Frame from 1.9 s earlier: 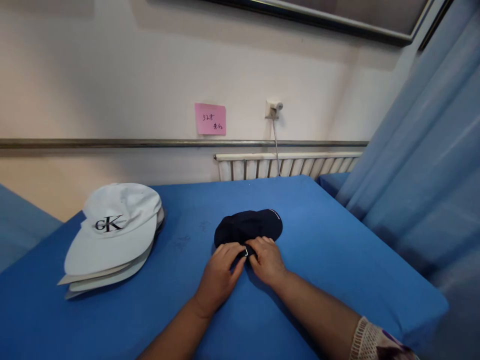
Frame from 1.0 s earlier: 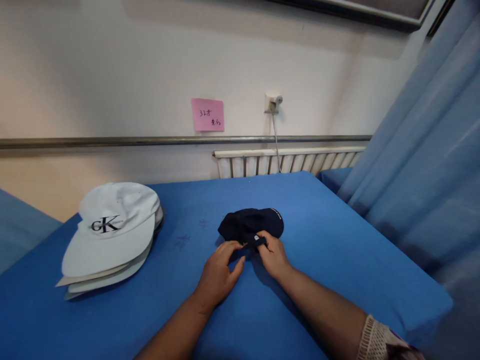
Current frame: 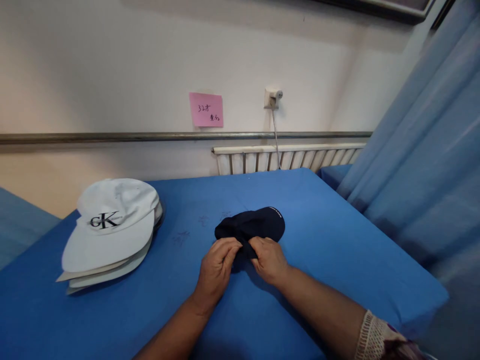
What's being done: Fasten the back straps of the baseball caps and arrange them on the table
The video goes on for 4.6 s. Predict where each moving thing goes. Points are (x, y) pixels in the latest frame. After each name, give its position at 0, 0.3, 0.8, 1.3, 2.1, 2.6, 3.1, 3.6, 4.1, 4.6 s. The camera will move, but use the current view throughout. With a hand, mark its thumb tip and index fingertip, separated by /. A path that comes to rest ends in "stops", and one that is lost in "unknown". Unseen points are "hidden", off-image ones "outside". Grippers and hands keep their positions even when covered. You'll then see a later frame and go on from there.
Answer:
navy baseball cap: (250, 225) (249, 226) (250, 225) (251, 226) (224, 223) (215, 253) (222, 263) (253, 216) (165, 171) (93, 217)
left hand: (236, 248)/(243, 249) (247, 259)/(237, 271) (233, 248)/(239, 244) (229, 247)/(234, 247) (207, 232)/(218, 222) (189, 237)/(199, 231) (194, 233)/(210, 229) (236, 246)/(239, 238) (136, 214)/(133, 203) (74, 262)/(67, 256)
right hand: (253, 255)/(250, 254) (253, 256)/(251, 255) (257, 251)/(253, 253) (253, 241)/(254, 251) (258, 239)/(252, 224) (251, 237)/(241, 246) (248, 252)/(238, 247) (263, 227)/(260, 218) (256, 238)/(253, 236) (252, 242)/(250, 242)

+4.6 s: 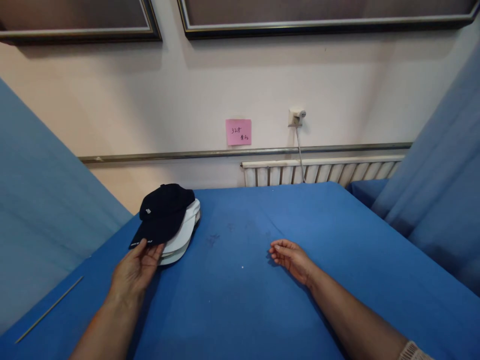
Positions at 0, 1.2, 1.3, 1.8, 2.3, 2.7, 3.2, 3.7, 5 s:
navy baseball cap: (163, 211) (165, 211) (165, 211) (165, 211) (165, 211) (165, 211) (165, 211) (165, 211) (186, 182)
left hand: (148, 242)/(146, 237) (267, 260)/(265, 275) (265, 261)/(262, 277) (221, 214)/(231, 240) (213, 181)/(223, 205) (217, 187)/(226, 211) (221, 190)/(227, 215) (217, 232)/(215, 231) (171, 216)/(168, 220)
right hand: (275, 247)/(273, 246) (276, 239)/(273, 244) (278, 237)/(274, 246) (347, 208)/(316, 224) (324, 177)/(310, 199) (312, 183)/(301, 203) (307, 185)/(297, 206) (277, 242)/(278, 244) (279, 245)/(279, 245)

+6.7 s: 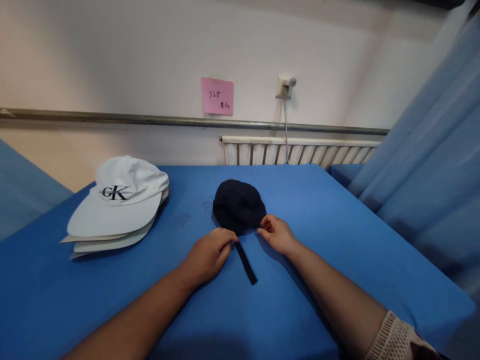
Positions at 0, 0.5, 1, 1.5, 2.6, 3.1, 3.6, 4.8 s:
navy baseball cap: (239, 207) (238, 209) (229, 212) (227, 212) stops
left hand: (229, 244)/(239, 242) (228, 241)/(236, 241) (242, 265)/(248, 263) (237, 241)/(235, 246) stops
right hand: (259, 230)/(261, 227) (261, 232)/(263, 234) (253, 238)/(258, 240) (252, 233)/(253, 235) (249, 241)/(247, 233) (253, 236)/(248, 232) (257, 233)/(252, 229) (251, 243)/(247, 239)

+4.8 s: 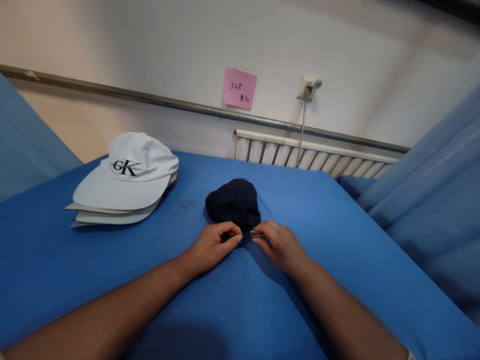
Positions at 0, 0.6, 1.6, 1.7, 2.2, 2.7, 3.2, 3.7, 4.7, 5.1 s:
left hand: (242, 237)/(243, 241) (244, 238)/(246, 240) (238, 235)/(243, 232) (239, 234)/(242, 233) (242, 237)/(243, 237) (244, 237)/(243, 240) (245, 238)/(243, 241) (241, 240)/(246, 228) (242, 235)/(242, 237) (245, 237)/(247, 240)

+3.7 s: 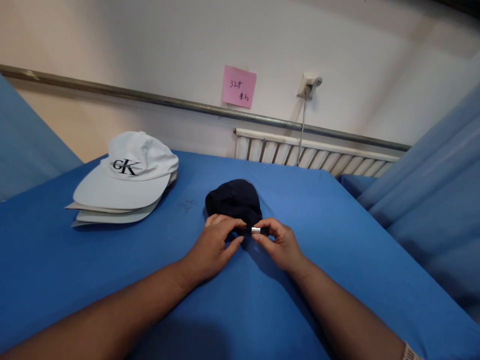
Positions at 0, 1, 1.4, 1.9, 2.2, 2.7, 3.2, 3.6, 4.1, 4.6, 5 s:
left hand: (241, 238)/(246, 227) (242, 233)/(243, 235) (245, 236)/(247, 238) (245, 235)/(246, 238) (243, 236)/(244, 240) (247, 237)/(245, 241) (238, 233)/(243, 226) (240, 232)/(238, 237) (245, 235)/(236, 242) (241, 229)/(232, 231) (239, 227)/(231, 229)
right hand: (255, 236)/(255, 231) (254, 238)/(256, 232) (255, 241)/(253, 232) (253, 240)/(250, 238) (252, 241)/(249, 238) (250, 243)/(248, 240) (259, 235)/(255, 227) (257, 237)/(254, 231) (254, 241)/(251, 235) (260, 232)/(258, 224) (263, 221)/(262, 225)

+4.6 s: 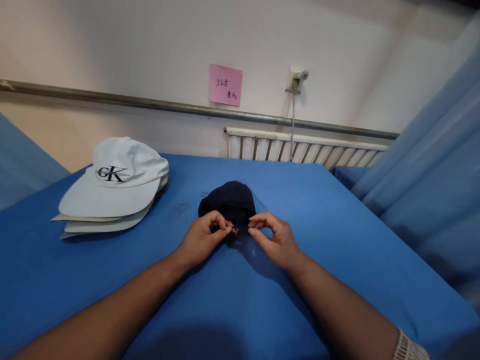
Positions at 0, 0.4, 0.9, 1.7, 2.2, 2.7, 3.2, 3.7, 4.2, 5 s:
left hand: (232, 229)/(223, 231) (230, 227)/(223, 230) (234, 235)/(237, 230) (234, 234)/(237, 236) (232, 234)/(237, 230) (242, 248)/(242, 240) (231, 232)/(226, 232) (237, 234)/(234, 229) stops
right hand: (251, 230)/(249, 222) (254, 219)/(253, 223) (247, 230)/(248, 233) (243, 236)/(243, 235) (242, 239)/(240, 236) (246, 234)/(243, 229) (240, 238)/(235, 231) (245, 233)/(241, 234) (249, 227)/(246, 227) (249, 223)/(251, 225)

